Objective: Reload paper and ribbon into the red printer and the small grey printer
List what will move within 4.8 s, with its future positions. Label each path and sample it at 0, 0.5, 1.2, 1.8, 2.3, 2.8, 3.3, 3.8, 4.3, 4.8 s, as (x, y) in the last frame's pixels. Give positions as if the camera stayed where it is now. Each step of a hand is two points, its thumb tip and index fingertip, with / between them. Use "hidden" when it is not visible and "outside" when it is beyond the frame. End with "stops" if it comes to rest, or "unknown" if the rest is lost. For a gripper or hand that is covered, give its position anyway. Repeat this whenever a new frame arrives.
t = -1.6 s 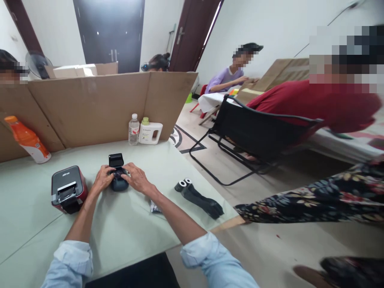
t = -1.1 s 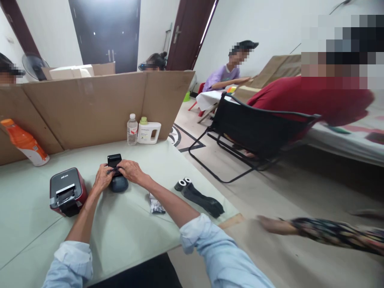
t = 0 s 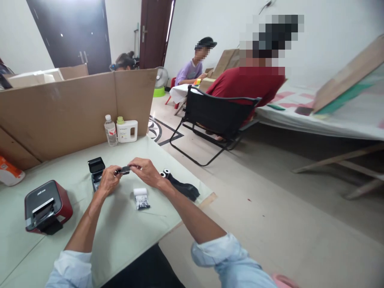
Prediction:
small used roll with dark paper tail: (124, 170) (131, 175) (134, 178) (132, 178) (131, 187) (130, 195) stops
white paper roll with printed tail: (141, 195) (141, 195) (141, 195) (140, 193) (142, 190) (142, 189) (140, 178) (119, 177) (114, 175) (130, 175)
left hand: (120, 174)/(123, 172) (124, 178)/(129, 174) (126, 181)/(131, 175) (124, 178)/(130, 173) (122, 184)/(129, 184) (124, 198)/(137, 191) (121, 186)/(129, 176) (118, 180)/(120, 174) (113, 177)/(114, 171) (128, 176)/(131, 172)
right hand: (131, 167)/(126, 168) (143, 180)/(137, 179) (148, 193)/(146, 183) (145, 192)/(143, 188) (146, 191)/(144, 187) (147, 189)/(146, 186) (143, 177)/(144, 172) (126, 186)/(125, 178) (129, 181)/(126, 178) (129, 171)/(124, 169)

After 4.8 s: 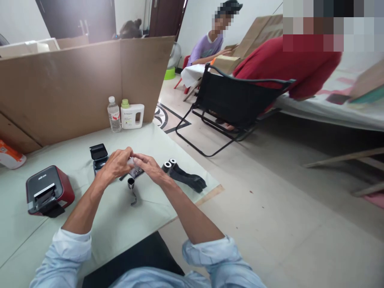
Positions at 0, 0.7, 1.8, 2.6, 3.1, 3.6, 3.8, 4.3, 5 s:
white paper roll with printed tail: (133, 163) (153, 164) (144, 168) (140, 168) (137, 168) (133, 172) (131, 172) (128, 166) (123, 163)
black spindle rod: (122, 178) hidden (131, 169) (128, 170) hidden hidden hidden hidden hidden
left hand: (131, 164)/(133, 160) (121, 171)/(125, 173) (129, 170)/(136, 170) (129, 169)/(134, 171) (136, 174)/(130, 164) (133, 179)/(133, 164) (127, 179)/(135, 161) (130, 176)/(127, 149) (125, 176)/(125, 144)
right hand: (132, 159)/(126, 157) (156, 159)/(149, 165) (148, 162)/(142, 164) (144, 161)/(138, 159) (142, 160)/(132, 160) (133, 162)/(129, 163) (127, 163)/(124, 161) (130, 161)/(125, 170) (127, 159)/(122, 168)

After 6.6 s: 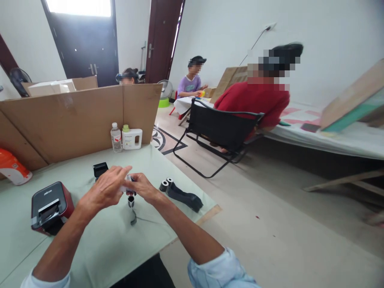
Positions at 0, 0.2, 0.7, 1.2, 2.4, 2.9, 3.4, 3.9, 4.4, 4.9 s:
white paper roll with printed tail: (127, 183) (128, 179) (126, 182) (125, 182) (129, 180) (129, 181) (128, 178) (127, 185) (127, 185) (123, 191)
left hand: (120, 190)/(131, 170) (125, 189)/(125, 160) (126, 192)/(128, 164) (123, 191)/(129, 167) (126, 187)/(128, 163) (123, 188)/(131, 170) (127, 183)/(129, 165) (127, 195)/(130, 172) (129, 197)/(124, 171) (118, 198)/(128, 184)
right hand: (121, 179)/(126, 187) (131, 174)/(127, 185) (127, 177)/(125, 187) (125, 179)/(126, 186) (130, 176)/(126, 183) (122, 179)/(126, 184) (126, 173)/(128, 181) (127, 182)/(126, 190) (130, 182)/(124, 188) (120, 188)/(123, 195)

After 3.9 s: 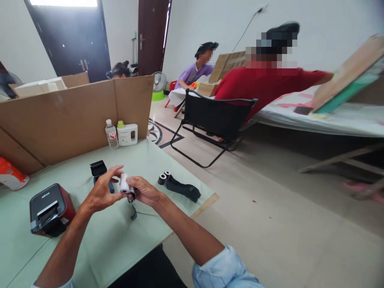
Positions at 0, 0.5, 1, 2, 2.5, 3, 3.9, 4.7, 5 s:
small used roll with dark paper tail: (130, 200) hidden hidden hidden hidden hidden (131, 197) (140, 187) (138, 191)
white paper roll with printed tail: (124, 183) (124, 183) (121, 189) (121, 191) (121, 193) (121, 192) (108, 215) (110, 206) (112, 203)
left hand: (125, 193)/(126, 170) (126, 194)/(121, 169) (116, 196)/(125, 181) (115, 198)/(126, 182) (120, 201)/(122, 177) (121, 201)/(120, 172) (105, 221)/(111, 206) (109, 214)/(108, 197) (113, 211)/(111, 195)
right hand: (124, 180)/(124, 188) (126, 180)/(122, 187) (117, 187)/(122, 192) (115, 190)/(122, 195) (120, 189)/(121, 197) (122, 188)/(121, 196) (131, 198)/(134, 187) (130, 190)/(130, 183) (115, 201)/(110, 206)

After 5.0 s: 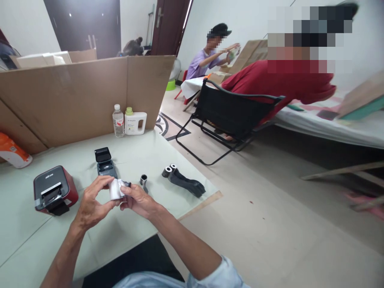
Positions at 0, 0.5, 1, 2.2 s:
left hand: (116, 197)/(116, 181) (109, 198)/(119, 185) (107, 196)/(122, 182) (111, 196)/(118, 178)
right hand: (120, 187)/(113, 192) (114, 194)/(117, 196) stops

